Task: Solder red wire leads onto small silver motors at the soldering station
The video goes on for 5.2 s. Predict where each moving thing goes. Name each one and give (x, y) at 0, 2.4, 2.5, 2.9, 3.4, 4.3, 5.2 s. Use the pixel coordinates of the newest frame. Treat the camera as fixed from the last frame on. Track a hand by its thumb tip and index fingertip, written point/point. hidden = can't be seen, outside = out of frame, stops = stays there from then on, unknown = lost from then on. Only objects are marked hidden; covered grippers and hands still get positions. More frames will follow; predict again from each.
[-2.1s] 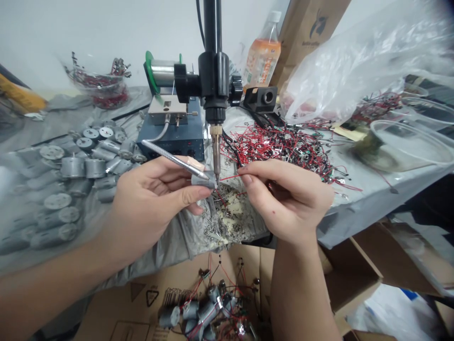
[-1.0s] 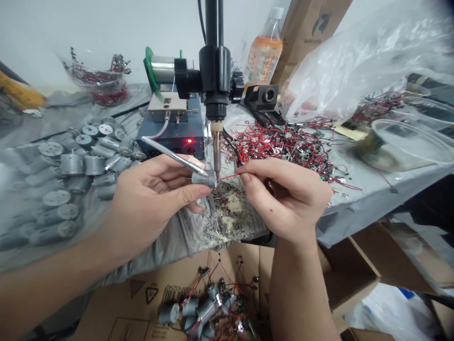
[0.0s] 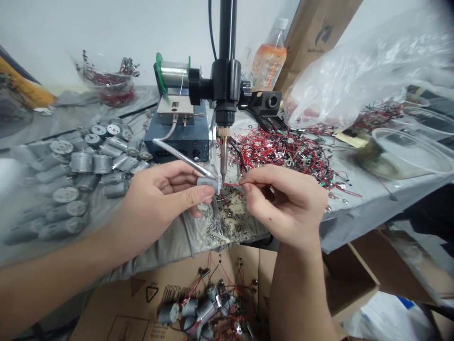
black and red wire lead with metal connector: hidden (314, 176) (324, 180) (433, 218) (396, 190) (263, 176) (244, 182)
right hand: (247, 184)/(241, 196) (321, 164)/(322, 171) (331, 163)/(332, 169) (440, 183)/(447, 188) (422, 169)/(444, 179) (276, 178)/(260, 179) (251, 181)/(244, 184)

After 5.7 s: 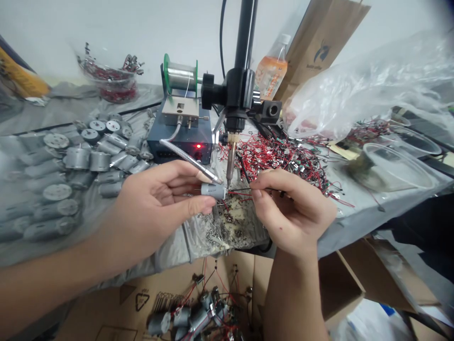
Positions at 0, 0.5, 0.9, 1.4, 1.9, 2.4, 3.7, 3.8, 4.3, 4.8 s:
left hand: (219, 202)/(210, 184) (214, 202)/(211, 183) (215, 204)/(211, 186) (213, 200)/(210, 183) (214, 200)/(210, 183) (214, 201)/(211, 183) (215, 198)/(211, 183) (214, 197)/(210, 183) (216, 195)/(215, 180) (217, 195)/(218, 176)

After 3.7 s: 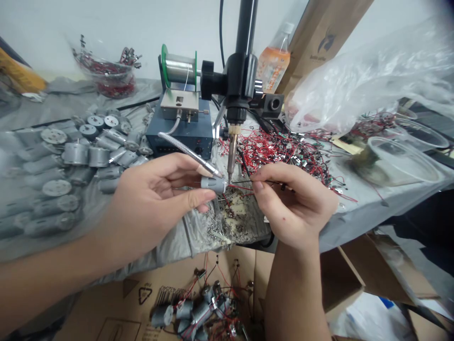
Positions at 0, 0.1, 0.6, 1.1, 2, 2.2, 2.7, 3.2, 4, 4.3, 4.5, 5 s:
small silver motor: (214, 186) (213, 184) (213, 182) (214, 180) (214, 181) (214, 181) (213, 184) (214, 186) (214, 192) (219, 202) (256, 209) hidden
red wire lead: (240, 188) (239, 187) (240, 184) (240, 180) (240, 182) (240, 183) (239, 186) (239, 188) (240, 194) (245, 205) (279, 204) hidden
black and red wire lead with metal connector: (246, 182) (245, 181) (246, 180) (246, 179) (245, 180) (244, 180) (244, 181) (243, 183) (244, 187) (249, 197) (283, 194) hidden
left hand: (216, 193)/(212, 178) (215, 192)/(210, 177) (217, 190)/(215, 175) (218, 190)/(218, 170) (215, 191)/(218, 173) (216, 191)/(219, 172) (215, 193)/(215, 175) (215, 193)/(213, 178) (216, 202)/(217, 186) (219, 211)/(218, 197) (210, 197)/(211, 201) (194, 195)/(197, 222)
right hand: (257, 183)/(251, 190) (255, 182)/(251, 189) (253, 181)/(249, 186) (255, 181)/(249, 185) (253, 182)/(247, 189) (253, 183)/(248, 189) (253, 184)/(244, 190) (253, 186)/(247, 193) (255, 189)/(250, 197) (259, 196)/(257, 209) (283, 188)/(284, 192) (268, 222)/(284, 220)

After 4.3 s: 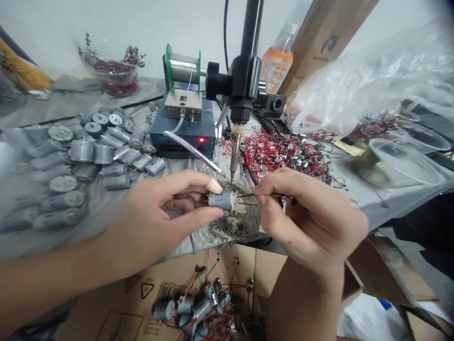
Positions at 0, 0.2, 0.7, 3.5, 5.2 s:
small silver motor: (221, 200) (258, 207) hidden hidden hidden
red wire lead: (247, 204) (281, 202) hidden hidden hidden
black and red wire lead with metal connector: (251, 195) (285, 193) hidden hidden hidden
left hand: (221, 209)/(221, 195) (213, 195)/(214, 199) (197, 193)/(200, 219) (89, 151)/(100, 140) (172, 197)/(160, 182)
right hand: (261, 195)/(259, 207) (285, 188)/(286, 191) (271, 219)/(286, 217) (324, 256)/(290, 226) (312, 179)/(298, 169)

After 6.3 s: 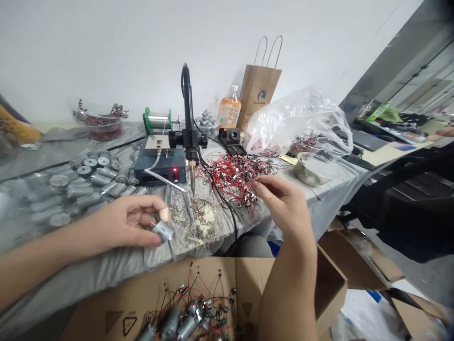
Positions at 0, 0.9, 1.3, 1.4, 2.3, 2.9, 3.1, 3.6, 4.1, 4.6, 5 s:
small silver motor: (163, 231) (171, 242) (171, 242) (170, 241) (166, 218) (185, 204) stops
black and red wire lead with metal connector: hidden hidden (240, 161) (248, 157) (279, 150) (238, 166) (227, 173) (219, 185) (207, 193) stops
left hand: (165, 240)/(161, 224) (169, 253)/(168, 235) (169, 255)/(168, 237) (167, 251)/(168, 234) (172, 232)/(162, 208) (194, 216)/(183, 199) (194, 213)/(184, 199) (194, 214)/(187, 200) (192, 208)/(185, 201) (198, 209)/(186, 198) (196, 210)/(186, 198)
right hand: (257, 183)/(252, 188) (235, 171)/(229, 167) (240, 163)/(234, 164) (250, 158)/(244, 158) (274, 155)/(266, 151) (236, 175)/(233, 167) (230, 177)/(225, 175) (227, 186)/(218, 187) (216, 193)/(209, 198) (213, 190)/(205, 198) (212, 191)/(207, 198)

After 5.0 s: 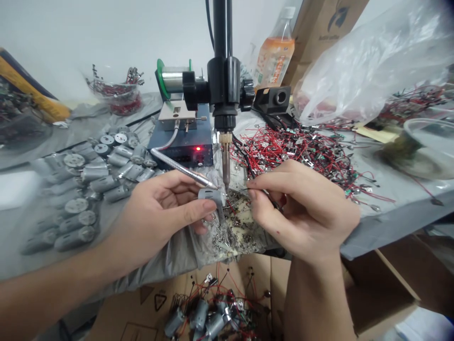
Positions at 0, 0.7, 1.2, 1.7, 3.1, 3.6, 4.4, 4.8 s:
small silver motor: (211, 199) (212, 199) (211, 199) (211, 199) (212, 197) (211, 192) stops
left hand: (227, 214)/(212, 193) (229, 212)/(210, 196) (229, 216)/(210, 194) (229, 219)/(212, 192) (227, 213)/(211, 191) (227, 209)/(212, 182) (227, 210)/(210, 179) (227, 212)/(210, 179)

